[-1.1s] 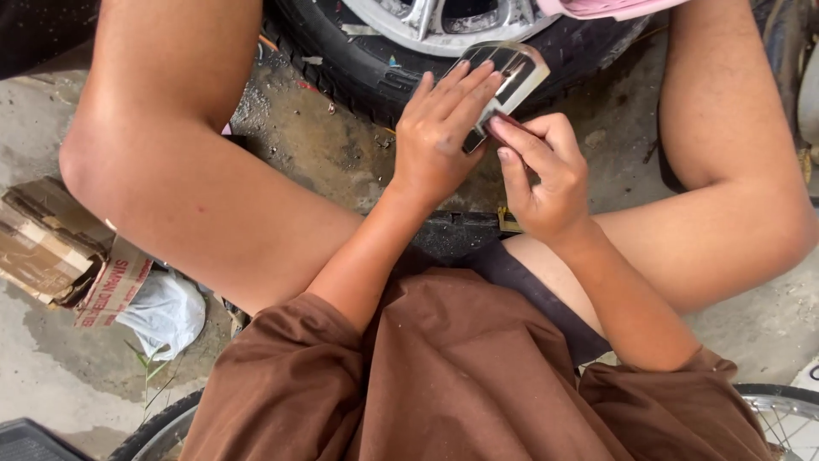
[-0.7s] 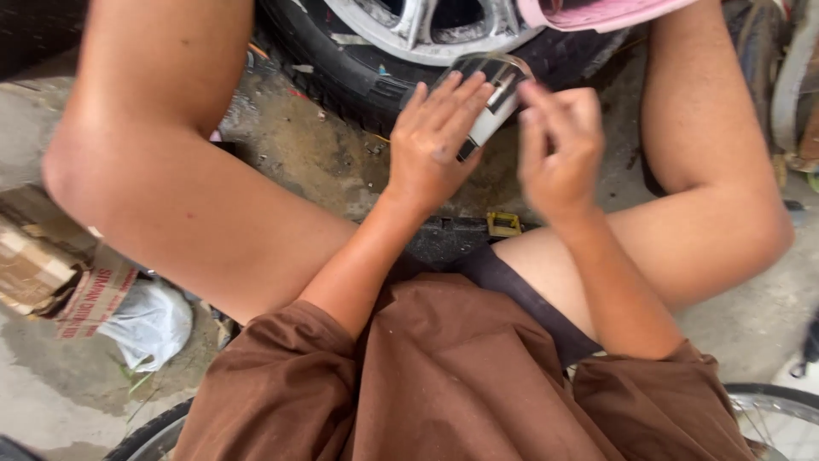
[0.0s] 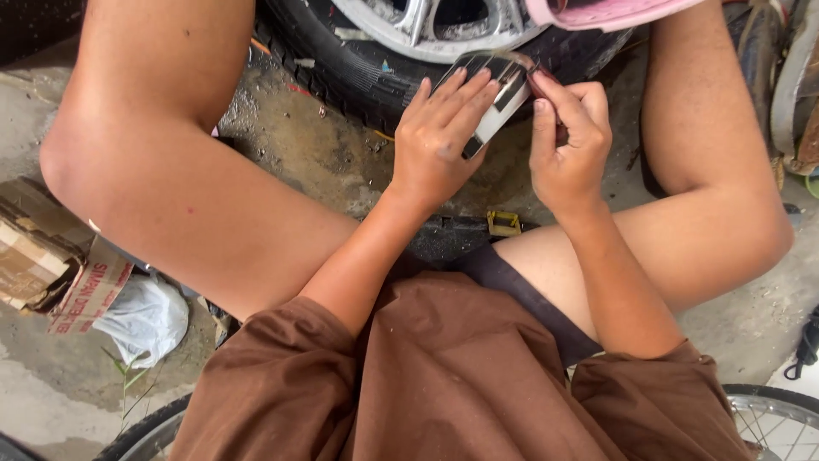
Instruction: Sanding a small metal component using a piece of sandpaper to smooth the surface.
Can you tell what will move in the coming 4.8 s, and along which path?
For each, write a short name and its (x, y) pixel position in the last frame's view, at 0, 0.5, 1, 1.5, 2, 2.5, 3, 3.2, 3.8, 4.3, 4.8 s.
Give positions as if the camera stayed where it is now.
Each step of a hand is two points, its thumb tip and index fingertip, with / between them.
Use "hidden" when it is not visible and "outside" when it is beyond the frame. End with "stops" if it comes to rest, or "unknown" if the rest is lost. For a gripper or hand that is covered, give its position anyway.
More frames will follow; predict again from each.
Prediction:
small piece of reddish-brown sandpaper: (534, 82) (531, 89) (580, 86) (568, 88) (547, 89) (566, 76) (567, 74) (560, 82) (544, 95) stops
right hand: (525, 113)/(520, 87) (522, 124)/(515, 97) (586, 95)/(589, 67) (562, 109)/(567, 83) (533, 110)/(518, 108) (540, 104)/(524, 106) (538, 98)/(525, 103) (545, 100)/(530, 102) (534, 111)/(520, 117) stops

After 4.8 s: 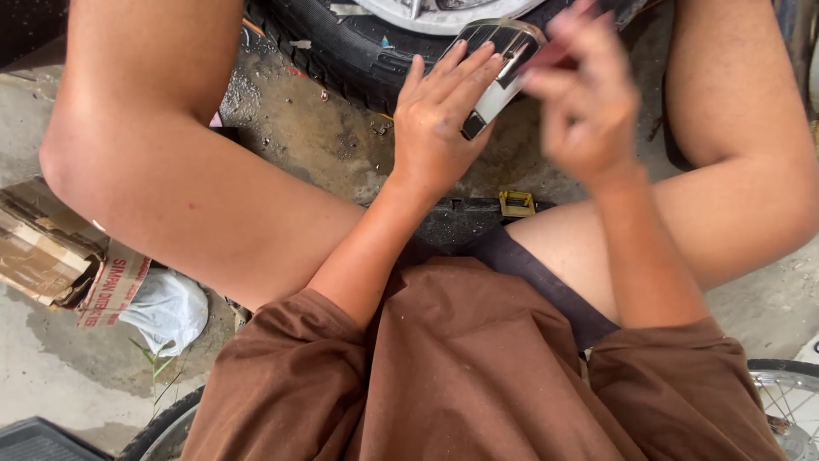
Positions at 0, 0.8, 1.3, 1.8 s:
small piece of reddish-brown sandpaper: (550, 55) (518, 84) (526, 74) (526, 73)
right hand: (538, 79)/(521, 84) (527, 95)/(510, 97) (534, 92)/(515, 95) (524, 96)/(508, 100)

